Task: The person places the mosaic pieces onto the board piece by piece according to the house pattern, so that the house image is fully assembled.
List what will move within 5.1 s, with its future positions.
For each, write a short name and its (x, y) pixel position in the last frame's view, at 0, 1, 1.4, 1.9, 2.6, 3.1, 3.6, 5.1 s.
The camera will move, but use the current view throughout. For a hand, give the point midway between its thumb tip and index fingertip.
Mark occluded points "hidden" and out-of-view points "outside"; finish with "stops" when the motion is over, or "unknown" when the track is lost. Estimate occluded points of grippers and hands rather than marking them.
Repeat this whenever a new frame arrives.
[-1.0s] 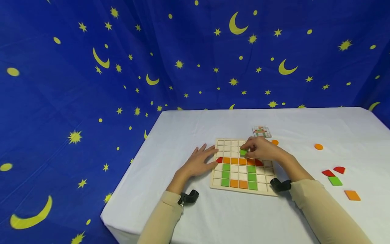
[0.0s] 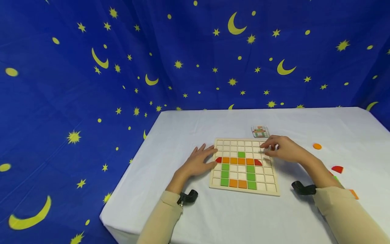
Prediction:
green square tile: (336, 180) (336, 180) (336, 180) (319, 174) (305, 172) (276, 160) (255, 152) (233, 155)
red quarter-circle tile: (326, 172) (326, 172) (326, 172) (316, 166) (312, 164) stops
right hand: (262, 151) (313, 170) (328, 180) (316, 175) (300, 173) (274, 162) (252, 152) (231, 155)

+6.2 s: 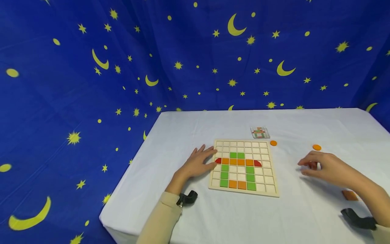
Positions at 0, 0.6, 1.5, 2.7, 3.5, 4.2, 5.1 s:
orange square tile: (350, 195) (351, 196) (321, 181) (263, 153) (241, 148) stops
right hand: (299, 170) (339, 198) (318, 184) (260, 153) (238, 148) (245, 145) (270, 143)

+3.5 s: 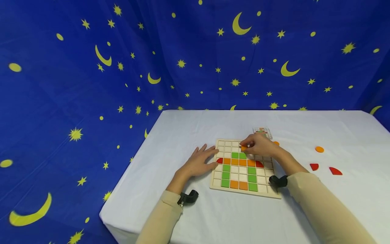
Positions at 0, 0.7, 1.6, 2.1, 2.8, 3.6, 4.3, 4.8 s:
orange round tile: (276, 144) hidden (275, 144) (273, 140) (247, 142) (243, 144) stops
right hand: (241, 148) (247, 146) (273, 144) (269, 140) (244, 142) (249, 141) (286, 144) (307, 148)

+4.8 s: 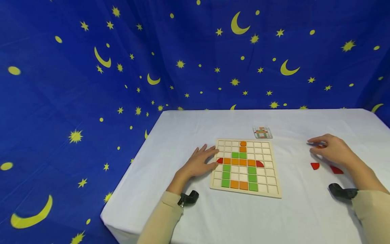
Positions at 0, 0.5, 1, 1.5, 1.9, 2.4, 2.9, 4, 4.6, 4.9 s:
orange round tile: (320, 148) (320, 148) (313, 150) (288, 145) (267, 143) (251, 144) stops
right hand: (307, 147) (317, 150) (309, 152) (285, 147) (264, 144) (248, 145) (246, 145) (288, 152) (314, 169) (314, 168)

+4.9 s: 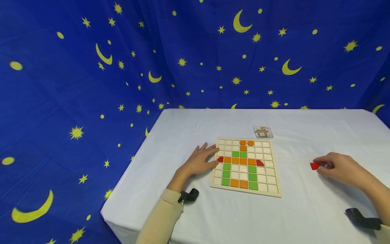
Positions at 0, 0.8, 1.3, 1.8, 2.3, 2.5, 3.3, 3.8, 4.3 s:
red quarter-circle tile: (314, 165) (290, 159) (269, 154) (251, 154) stops
right hand: (314, 168) (286, 161) (266, 154) (248, 154) (248, 156) (254, 155) (312, 168) (337, 176) (333, 178)

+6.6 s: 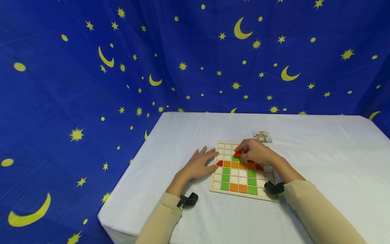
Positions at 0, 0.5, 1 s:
red quarter-circle tile: (238, 155) (228, 157) (227, 158)
right hand: (236, 155) (227, 157) (225, 159)

